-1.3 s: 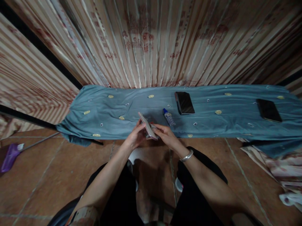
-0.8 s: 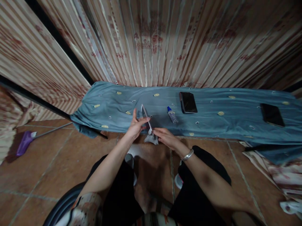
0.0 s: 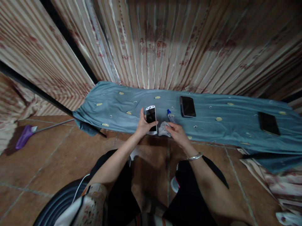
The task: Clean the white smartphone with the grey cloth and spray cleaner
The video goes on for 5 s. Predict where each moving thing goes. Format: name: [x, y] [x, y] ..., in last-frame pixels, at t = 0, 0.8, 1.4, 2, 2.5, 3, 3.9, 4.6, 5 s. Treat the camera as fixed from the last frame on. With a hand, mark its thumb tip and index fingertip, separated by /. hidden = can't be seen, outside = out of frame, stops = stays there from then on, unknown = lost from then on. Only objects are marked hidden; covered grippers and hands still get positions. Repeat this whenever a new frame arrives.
white smartphone: [151, 119] [157, 116] [159, 120] [161, 118] [161, 124] [162, 129] [161, 124] [150, 118] [149, 119]
grey cloth: [164, 129] [165, 133] [176, 121] [157, 124] [162, 116] [165, 117] [169, 119] [156, 133] [156, 130]
left hand: [158, 122]/[142, 108] [149, 111]/[154, 110] [153, 113]/[164, 115] [153, 113]/[167, 120] unknown
right hand: [160, 127]/[159, 127] [161, 127]/[159, 125] [177, 122]/[174, 116] [159, 136]/[153, 123] [164, 124]/[160, 113] [166, 121]/[164, 110] [170, 119]/[168, 112] [157, 132]/[153, 123] [156, 132]/[153, 126]

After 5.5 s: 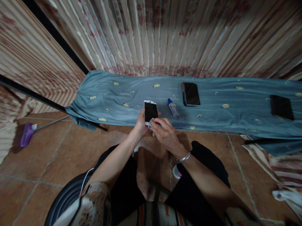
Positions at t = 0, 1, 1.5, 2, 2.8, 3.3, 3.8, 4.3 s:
grey cloth: [151, 124] [155, 119] [151, 116] [148, 121] [160, 114] [159, 114] [154, 116] [147, 123]
left hand: [144, 108]/[156, 108] [146, 107]/[155, 109] [149, 108]/[155, 111] [142, 104]/[152, 105] [150, 108]/[158, 109] [154, 109]/[160, 110] [153, 108]/[156, 112] [145, 102]/[153, 105]
right hand: [152, 128]/[147, 123] [156, 119]/[151, 115] [154, 120]/[146, 115] [153, 125]/[144, 121] [163, 117]/[156, 111] [162, 117]/[156, 110] [155, 121]/[148, 113] [151, 127]/[142, 123]

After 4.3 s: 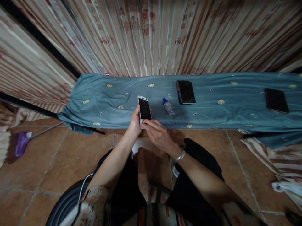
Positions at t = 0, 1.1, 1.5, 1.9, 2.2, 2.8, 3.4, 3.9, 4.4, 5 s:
white smartphone: [145, 110] [141, 108] [144, 108] [148, 110] [150, 113] [154, 116] [154, 118] [153, 115] [144, 110] [139, 110]
grey cloth: [143, 125] [154, 109] [154, 106] [155, 104] [157, 103] [159, 102] [153, 103] [147, 111] [141, 119] [142, 119]
left hand: [139, 104]/[148, 106] [134, 103]/[144, 100] [138, 103]/[147, 101] [142, 105]/[148, 104] [145, 107]/[151, 106] [150, 110]/[156, 110] [148, 109]/[157, 109] [144, 107]/[156, 108] [134, 104]/[147, 105] [130, 105]/[142, 104]
right hand: [146, 129]/[137, 126] [158, 113]/[150, 110] [157, 109]/[151, 106] [156, 108]/[151, 104] [159, 105]/[155, 101] [161, 104]/[156, 100] [157, 108]/[150, 103] [152, 119]/[144, 115] [146, 125]/[138, 122] [144, 126]/[137, 122]

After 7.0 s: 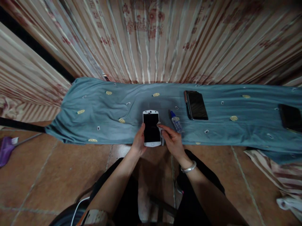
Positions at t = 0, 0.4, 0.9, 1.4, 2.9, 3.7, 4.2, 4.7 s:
white smartphone: [151, 128] [157, 132] [160, 135] [157, 131] hidden [159, 134] [153, 127] [147, 125]
grey cloth: [161, 133] [167, 127] [170, 128] [167, 134] [167, 122] [158, 124] [153, 134] [153, 135]
left hand: [145, 124]/[154, 123] [151, 127]/[159, 125] [154, 129]/[162, 128] [150, 126]/[158, 126] unknown
right hand: [162, 131]/[157, 126] [168, 125]/[164, 120] [171, 122]/[168, 118] [164, 126]/[162, 126] [169, 130]/[164, 120] [160, 135]/[153, 125] [152, 146]/[144, 138] [156, 144]/[148, 135]

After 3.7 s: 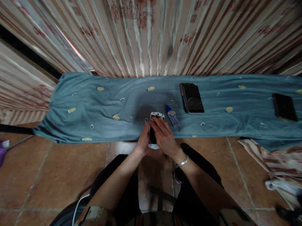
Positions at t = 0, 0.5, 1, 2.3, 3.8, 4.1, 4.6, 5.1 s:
white smartphone: [155, 130] [148, 123] [142, 121] [150, 126] [155, 131] [153, 127] [149, 122] [144, 120]
grey cloth: [153, 119] [148, 130] [148, 131] [158, 120] [153, 120] [153, 125] [148, 133] [145, 135]
left hand: [148, 122]/[156, 121] [137, 116]/[148, 118] [130, 114]/[143, 114] [140, 117]/[152, 114] [150, 120]/[157, 119] [145, 118]/[153, 121] [138, 114]/[149, 118] [132, 114]/[144, 111]
right hand: [155, 131]/[148, 121] [148, 142]/[139, 134] [152, 140]/[143, 131] [162, 127]/[155, 118] [157, 130]/[149, 120] [153, 135]/[145, 126] [149, 143]/[140, 134] [149, 146]/[138, 139]

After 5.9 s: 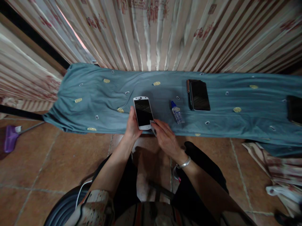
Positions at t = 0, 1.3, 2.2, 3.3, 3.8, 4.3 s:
white smartphone: [143, 113] [153, 120] [147, 118] [189, 106] [201, 97] [201, 94]
grey cloth: [153, 127] [161, 115] [158, 110] [161, 110] stops
left hand: [133, 105]/[145, 104] [145, 112]/[156, 110] [139, 108]/[150, 108] unknown
right hand: [158, 131]/[150, 123] [165, 120]/[158, 111] [162, 114]/[156, 105] [199, 116]/[196, 108] [210, 106]/[209, 101] [211, 103]/[208, 97]

